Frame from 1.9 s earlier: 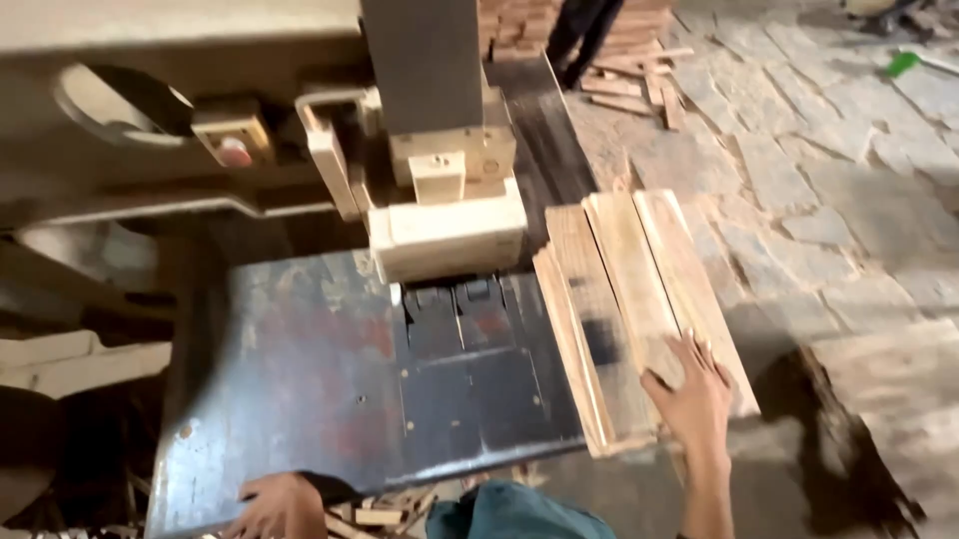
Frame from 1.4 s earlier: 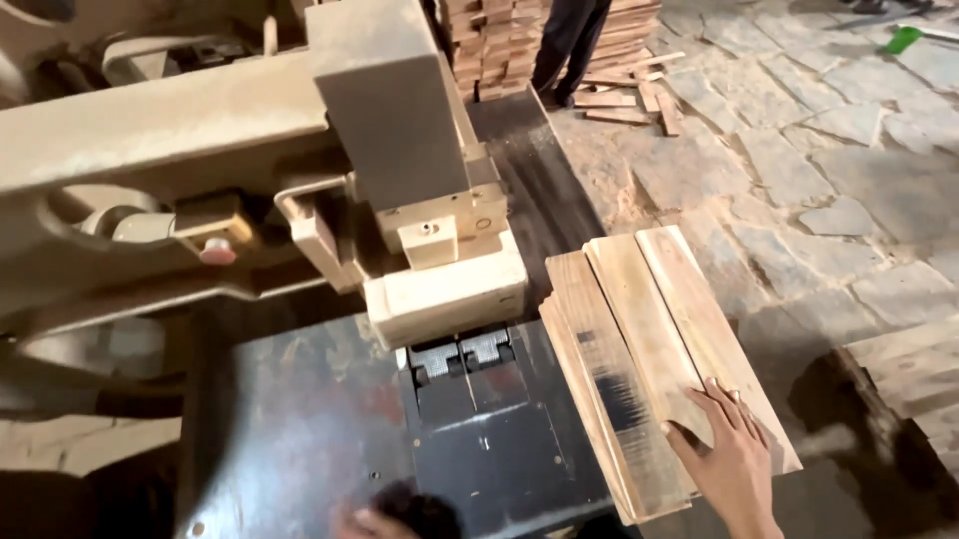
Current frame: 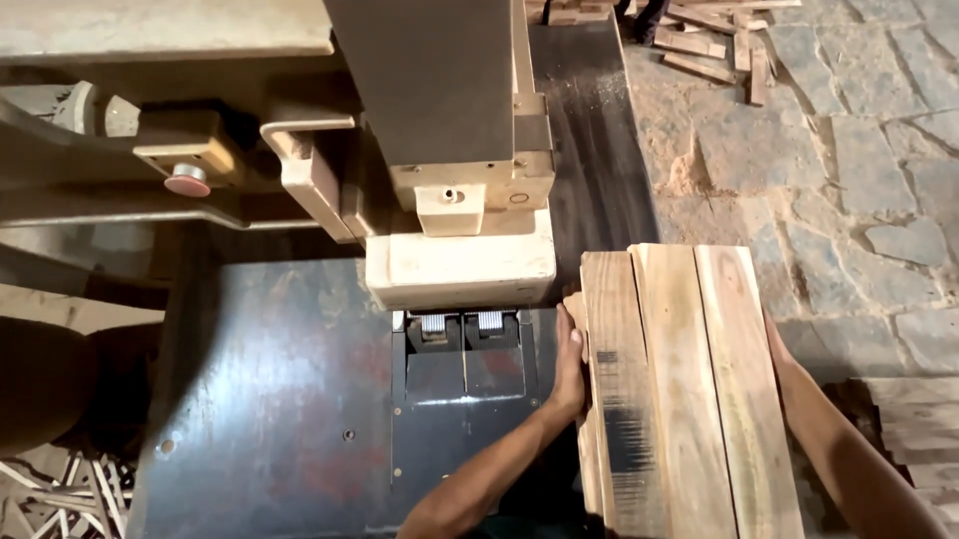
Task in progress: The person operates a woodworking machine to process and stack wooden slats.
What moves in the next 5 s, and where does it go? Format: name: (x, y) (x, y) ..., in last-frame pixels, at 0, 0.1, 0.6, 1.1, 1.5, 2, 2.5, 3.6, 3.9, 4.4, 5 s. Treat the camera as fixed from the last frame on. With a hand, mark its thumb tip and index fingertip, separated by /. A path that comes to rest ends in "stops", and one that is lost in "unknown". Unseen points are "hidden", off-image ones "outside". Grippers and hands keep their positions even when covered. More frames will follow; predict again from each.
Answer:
brown wooden slat: hidden hidden (492, 336) (492, 336) (492, 336) (468, 446) outside outside (626, 496) (619, 448) (627, 423)
tan wooden slat with oval grain: hidden hidden hidden hidden hidden hidden hidden hidden outside outside (480, 492)
left hand: (575, 330)/(558, 303) (576, 331)/(557, 303) (576, 334)/(557, 305) (557, 369)/(555, 341) (563, 428)/(553, 400) (479, 517)/(452, 463) outside outside outside outside/(594, 504) outside/(497, 463)
right hand: (752, 302)/(713, 309) (751, 303)/(711, 311) (747, 306)/(707, 308) (766, 335)/(720, 344) (765, 512)/(739, 504) (645, 532)/(638, 523) outside outside outside/(662, 533) outside outside

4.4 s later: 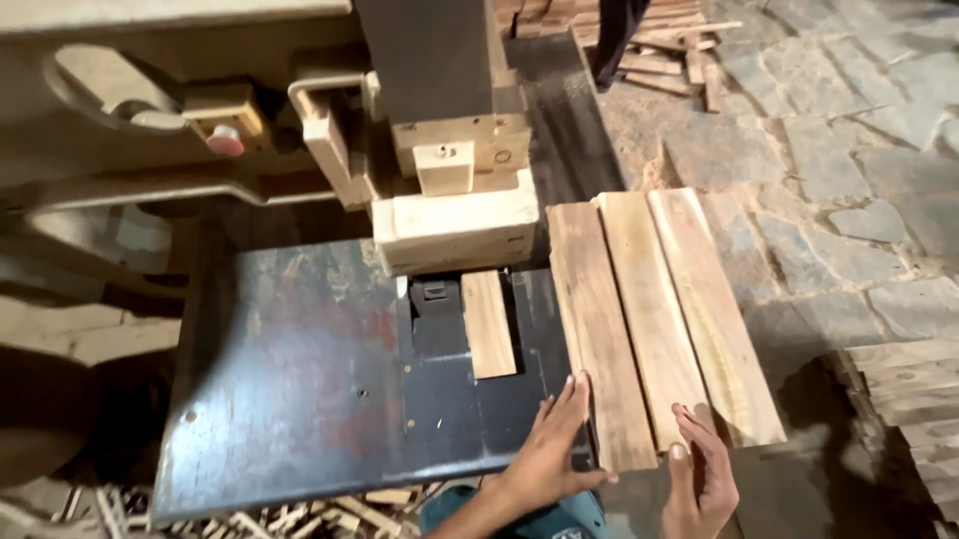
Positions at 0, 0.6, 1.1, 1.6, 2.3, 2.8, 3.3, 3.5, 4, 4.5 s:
tan wooden slat with oval grain: (487, 323) (482, 346) (481, 368) (479, 426) (725, 341) (716, 313) (713, 298) stops
pale wooden slat with yellow streak: hidden hidden hidden hidden hidden (489, 324) (489, 324) (482, 343) (486, 363) (509, 406)
left hand: (612, 484)/(584, 378) (543, 449)/(502, 380) (462, 463)/(452, 463) (488, 514)/(474, 464) (603, 414)/(576, 353) (633, 385)/(582, 332) (556, 392)/(527, 357) (492, 423)/(493, 417) (476, 458)/(482, 470) (503, 490)/(505, 503)
right hand: (675, 440)/(682, 420) (560, 494)/(541, 489) (511, 464)/(503, 473) (520, 446)/(513, 439) (723, 395)/(747, 337) (716, 353)/(751, 310) (698, 385)/(734, 321) (604, 499)/(583, 482) (550, 478)/(549, 466) (540, 460)/(541, 441)

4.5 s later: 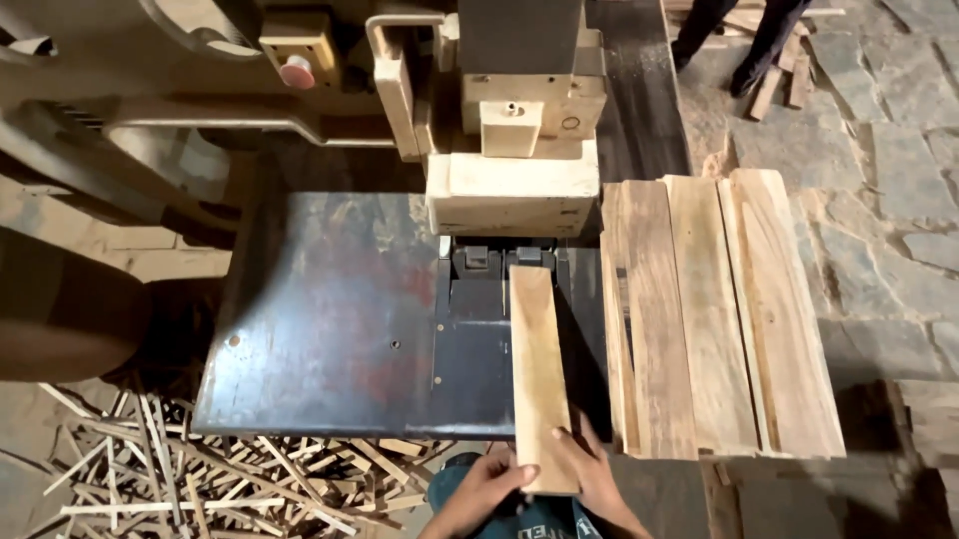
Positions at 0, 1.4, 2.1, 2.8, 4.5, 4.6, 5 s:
pale wooden slat with yellow streak: (539, 377) (719, 308) (708, 297) (716, 306) stops
light wooden slat with curved grain: hidden hidden (523, 280) (524, 316) (638, 355) (644, 347) (664, 323)
left hand: (520, 456)/(520, 469) (716, 467)/(696, 370) (671, 473)/(654, 352) (549, 400)/(515, 348) (610, 429)/(594, 371) (626, 432)/(611, 370) (646, 396)/(631, 335)
right hand: (559, 433)/(561, 414) (831, 400)/(843, 374) (691, 426)/(726, 380) (639, 478)/(639, 451) (642, 474)/(648, 437) (652, 472)/(663, 435) (666, 450)/(712, 400)

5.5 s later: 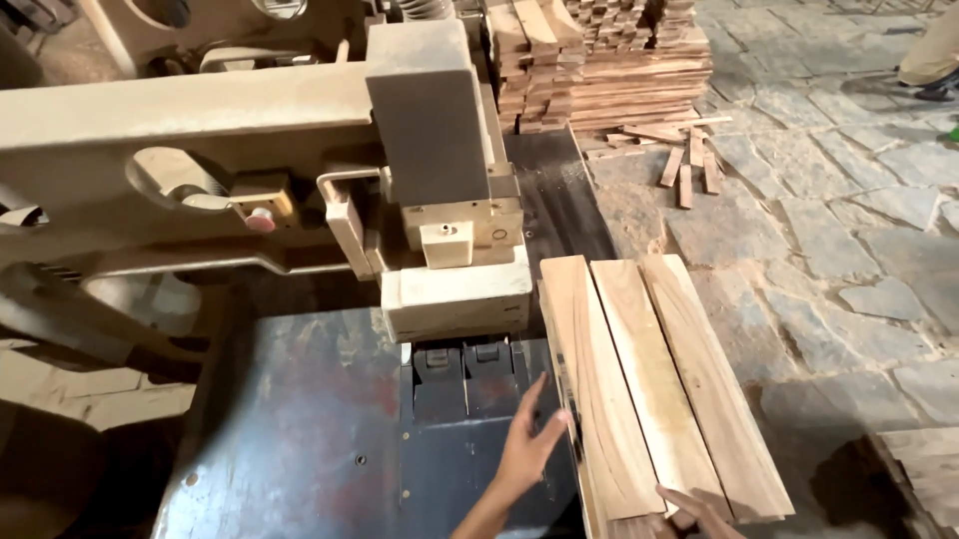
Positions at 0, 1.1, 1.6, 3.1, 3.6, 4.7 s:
light wooden slat with curved grain: (598, 382) (586, 361) (588, 367) (592, 377) stops
reddish wooden slat: hidden (539, 319) (539, 319) (463, 490) (455, 506) (731, 404)
left hand: (567, 418)/(543, 377) (554, 348)/(544, 324) (558, 352)/(544, 329) outside/(418, 524) outside/(438, 537) (614, 395)/(558, 355)
right hand: (663, 522)/(669, 489) (688, 331)/(675, 324) (693, 329)/(669, 328) outside outside/(467, 502) (707, 416)/(751, 361)

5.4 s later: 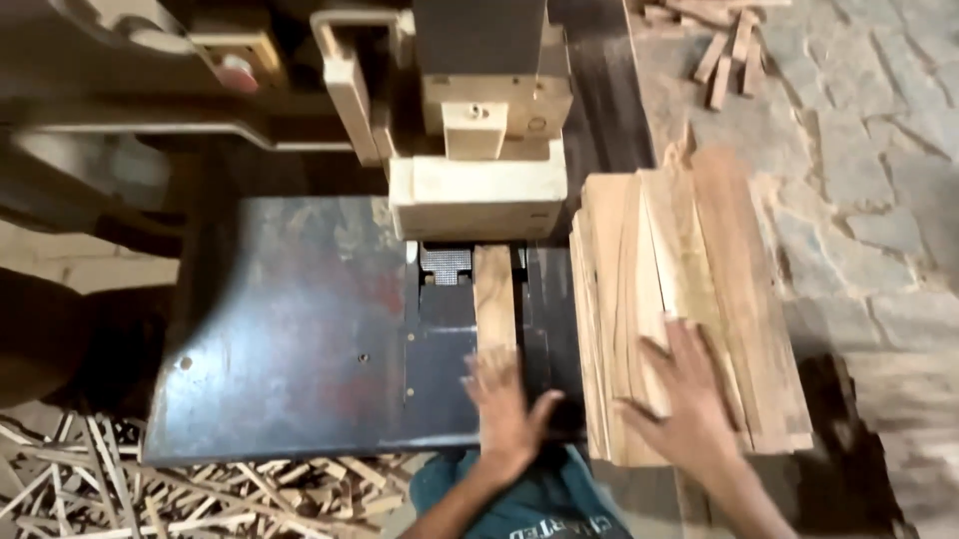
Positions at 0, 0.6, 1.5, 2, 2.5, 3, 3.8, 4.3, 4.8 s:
tan wooden slat with rough end: (496, 332) (449, 383) (691, 352) (702, 318) (700, 295) stops
whitish wooden slat with dark patch: hidden hidden (506, 310) (494, 332) (478, 357) (492, 451) (624, 370) (629, 321) (624, 320)
left hand: (558, 393)/(511, 345) (464, 448)/(445, 400) (683, 454)/(643, 358) (548, 412)/(529, 369) (490, 460)/(461, 400) (477, 532)/(447, 457) (585, 537)/(593, 455) (614, 468)/(600, 385) (614, 299)/(580, 256)
right hand: (630, 389)/(659, 322) (610, 473)/(600, 451) (710, 488)/(704, 416) (764, 410)/(769, 373) (699, 424)/(719, 391) (554, 457)/(542, 430) (652, 431)/(658, 369) (723, 408)/(749, 375) (715, 427)/(779, 412)

